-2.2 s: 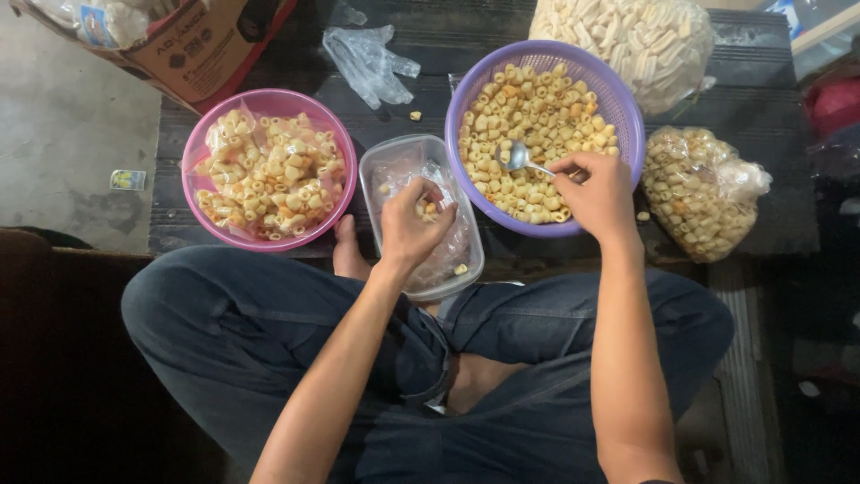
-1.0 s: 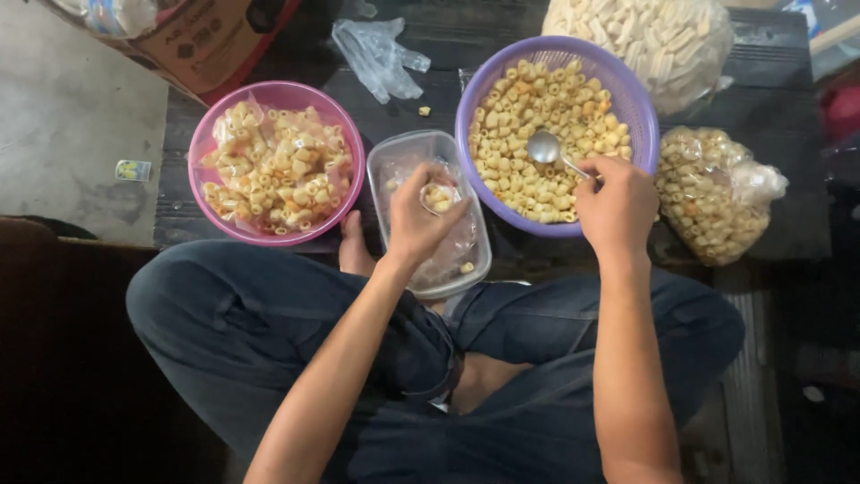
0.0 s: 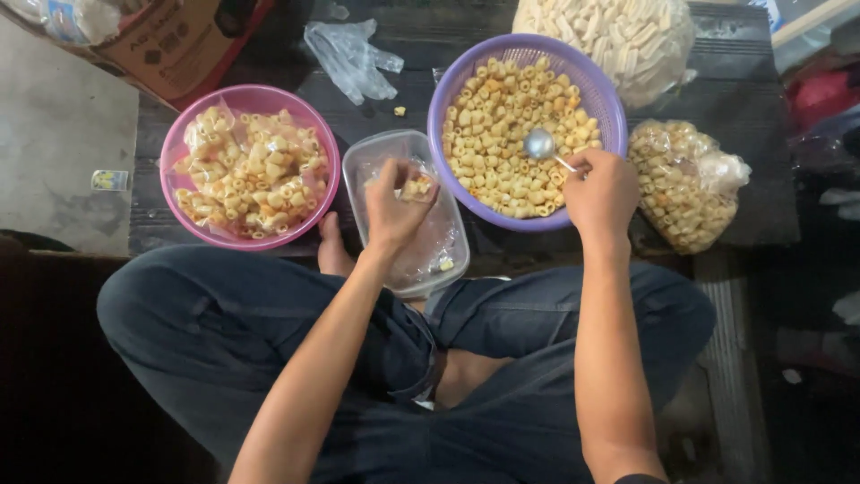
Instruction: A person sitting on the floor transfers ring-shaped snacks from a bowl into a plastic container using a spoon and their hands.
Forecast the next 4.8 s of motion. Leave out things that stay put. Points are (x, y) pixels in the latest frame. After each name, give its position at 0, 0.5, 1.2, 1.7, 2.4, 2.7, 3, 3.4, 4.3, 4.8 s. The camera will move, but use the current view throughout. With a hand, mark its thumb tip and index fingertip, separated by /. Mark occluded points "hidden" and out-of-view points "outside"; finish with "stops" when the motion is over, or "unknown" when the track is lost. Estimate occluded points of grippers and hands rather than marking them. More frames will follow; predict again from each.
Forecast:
metal spoon: (560, 160) (549, 137) (507, 171) (528, 157) (532, 165) stops
small clear plastic snack bag: (418, 187) (421, 193) (420, 199) (421, 191) (481, 193) (494, 184) (488, 187) (480, 194) (498, 192) (506, 197)
left hand: (437, 187)/(416, 173) (450, 193)/(425, 175) (448, 198)/(423, 186) (428, 213)/(423, 151) (499, 210)/(493, 172) (505, 223)/(505, 167) (504, 227)/(498, 160) (504, 221)/(496, 167) (494, 173)/(494, 175) (502, 167)/(502, 171)
right hand: (578, 175)/(569, 168) (565, 150)/(554, 145) (535, 185)/(513, 170) (546, 175)/(531, 164) (504, 175)/(500, 179) (524, 163)/(520, 171) (506, 182)/(513, 186) (495, 191)/(494, 180) (505, 180)/(515, 153) (516, 181)/(531, 164)

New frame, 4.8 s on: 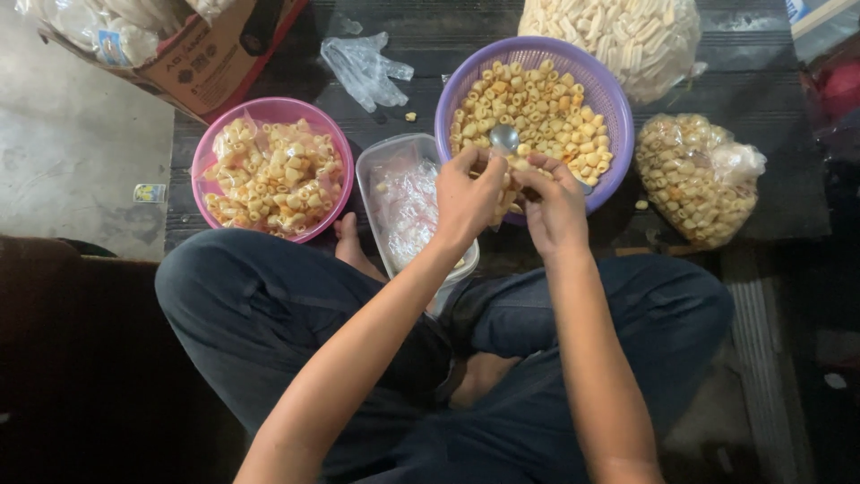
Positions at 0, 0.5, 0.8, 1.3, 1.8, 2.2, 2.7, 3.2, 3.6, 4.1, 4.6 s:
small clear plastic snack bag: (507, 191) (513, 196) (515, 199) (511, 197) (446, 232) (427, 243) (431, 249) (431, 252) stops
left hand: (500, 162)/(502, 166) (507, 170)/(507, 175) (504, 170)/(505, 178) (506, 162)/(507, 166) (455, 212)/(450, 196) (443, 227)/(438, 213) (430, 220)/(431, 220) (416, 217)/(419, 217) (420, 218)/(422, 221) stops
right hand: (516, 176)/(531, 159) (521, 173)/(536, 156) (516, 174)/(530, 160) (530, 165)/(537, 157) (460, 197)/(475, 172) (449, 221)/(460, 201) (460, 224)/(474, 208) (461, 224)/(476, 208) (456, 229)/(464, 213) stops

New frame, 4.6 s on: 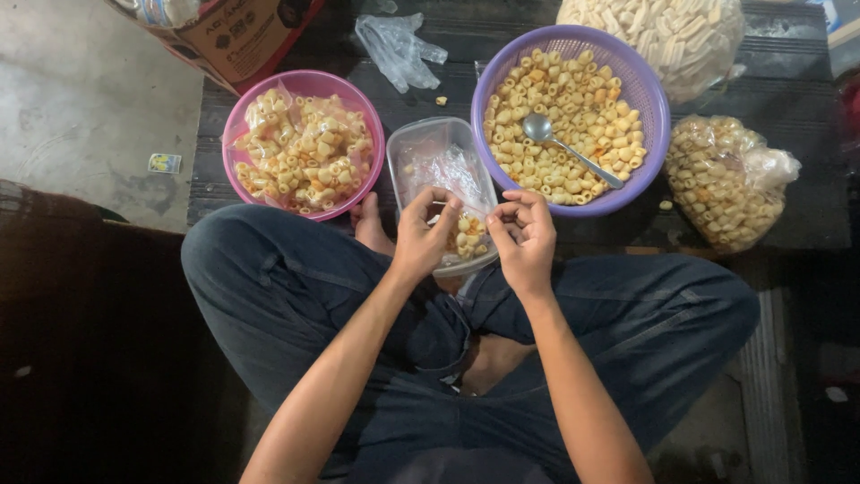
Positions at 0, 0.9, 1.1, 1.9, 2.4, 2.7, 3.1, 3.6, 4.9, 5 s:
small clear plastic snack bag: (469, 237) (473, 240) (473, 243) (471, 245) (435, 209) (324, 61) (317, 102) (308, 86) stops
left hand: (456, 201)/(457, 203) (473, 216)/(471, 211) (474, 217)/(473, 213) (469, 222)/(468, 217) (430, 193)/(429, 189) (319, 45)/(327, 52) (314, 87)/(327, 83) (374, 123)/(389, 103) (467, 201)/(468, 178) (469, 222)/(468, 194)
right hand: (491, 215)/(506, 196) (487, 220)/(497, 200) (484, 222)/(493, 201) (480, 223)/(491, 202) (487, 214)/(499, 200) (480, 217)/(485, 207) (479, 220)/(482, 204) (457, 223)/(455, 203) (481, 215)/(481, 212) (485, 212)/(486, 212)

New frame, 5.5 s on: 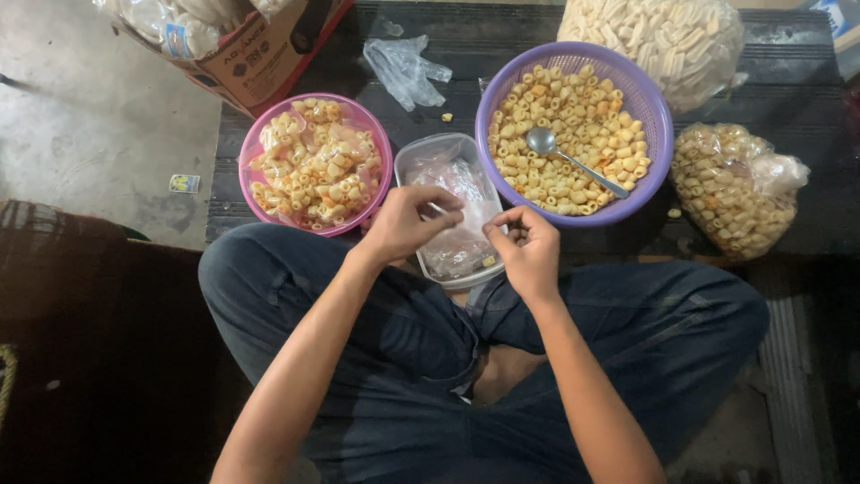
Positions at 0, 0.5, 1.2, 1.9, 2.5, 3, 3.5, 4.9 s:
small clear plastic snack bag: (474, 222) (469, 212) (463, 209) (465, 232) (462, 236) (454, 224) (448, 201) (467, 201)
left hand: (459, 219)/(462, 204) (448, 195)/(450, 189) (444, 190)/(448, 185) (478, 253)/(478, 205) (477, 248)/(479, 212) (482, 238)/(472, 205) (471, 195)/(459, 174) (481, 208)/(467, 188)
right hand: (488, 230)/(492, 225) (500, 219)/(506, 221) (495, 221)/(501, 223) (469, 238)/(466, 228) (465, 245)/(462, 237) (494, 220)/(490, 215) (567, 167)/(566, 159) (573, 182)/(570, 171)

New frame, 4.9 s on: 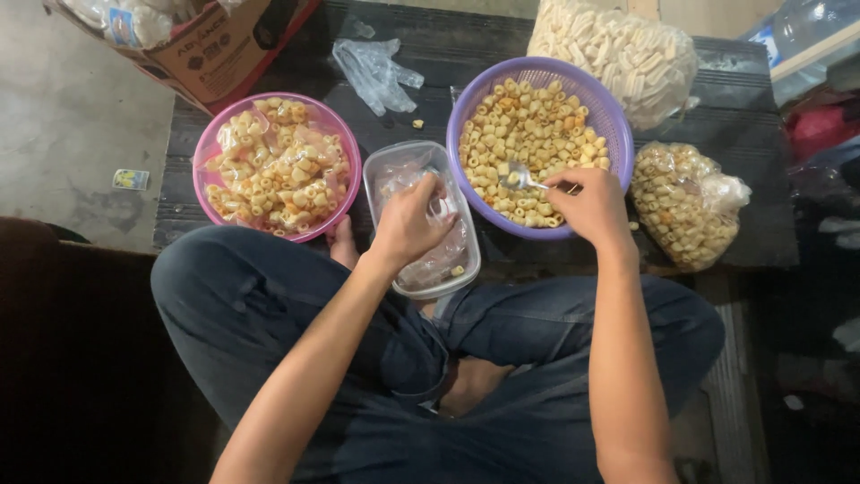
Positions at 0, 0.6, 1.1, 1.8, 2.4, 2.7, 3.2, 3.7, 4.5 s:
metal spoon: (540, 186) (529, 191) (476, 203) (557, 189) (537, 177) (546, 178) (496, 212) (457, 217) (558, 189)
small clear plastic snack bag: (439, 210) (439, 212) (438, 212) (409, 187) (418, 199) (429, 207) (441, 218) (437, 217) (417, 192)
left hand: (453, 217)/(440, 196) (453, 219)/(443, 199) (457, 217)/(443, 195) (438, 168)/(418, 152) (449, 189)/(431, 180) (452, 209)/(442, 195) (455, 222)/(448, 205) (463, 224)/(455, 209) (452, 180)/(431, 169)
right hand: (543, 194)/(541, 183) (537, 197)/(531, 184) (495, 216)/(488, 222) (569, 192)/(561, 189) (542, 183)/(537, 179) (548, 184)/(547, 177) (506, 216)/(501, 216) (470, 234)/(464, 237) (569, 194)/(560, 191)

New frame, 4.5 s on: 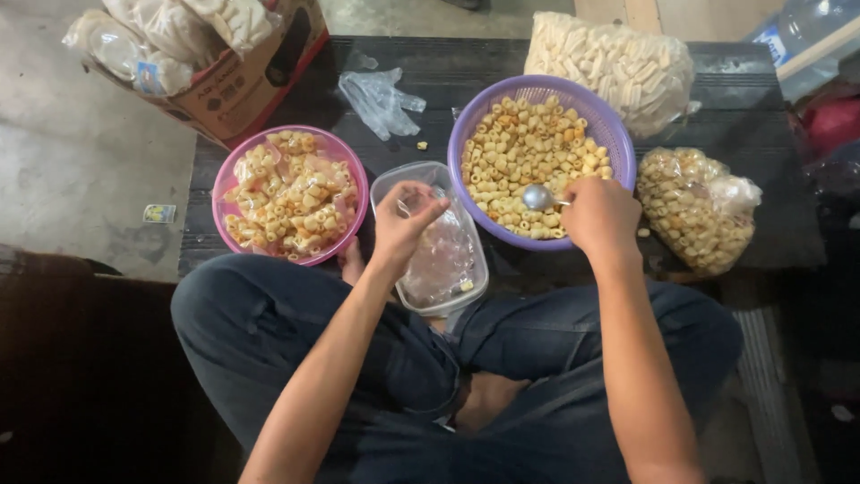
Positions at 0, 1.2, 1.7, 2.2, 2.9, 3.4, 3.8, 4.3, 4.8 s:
metal spoon: (559, 203) (475, 216) (542, 179) (558, 187) (539, 188) (534, 190) (528, 182) (531, 189) (463, 221)
small clear plastic snack bag: (418, 214) (432, 227) (413, 208) (420, 214) (441, 228) (436, 226) (436, 227) (433, 226) (427, 231)
left hand: (451, 201)/(431, 191) (453, 230)/(440, 212) (450, 206)/(431, 196) (455, 207)/(435, 196) (460, 235)/(450, 220) (452, 232)/(442, 220) (451, 232)/(441, 222) (451, 230)/(440, 220) (457, 227)/(442, 209)
right hand: (570, 207)/(562, 204) (495, 223)/(482, 219) (555, 190)/(551, 184) (572, 196)/(563, 194) (549, 193)/(542, 188) (541, 194)/(537, 191) (534, 187)/(529, 183) (537, 197)/(535, 192) (488, 231)/(472, 227)

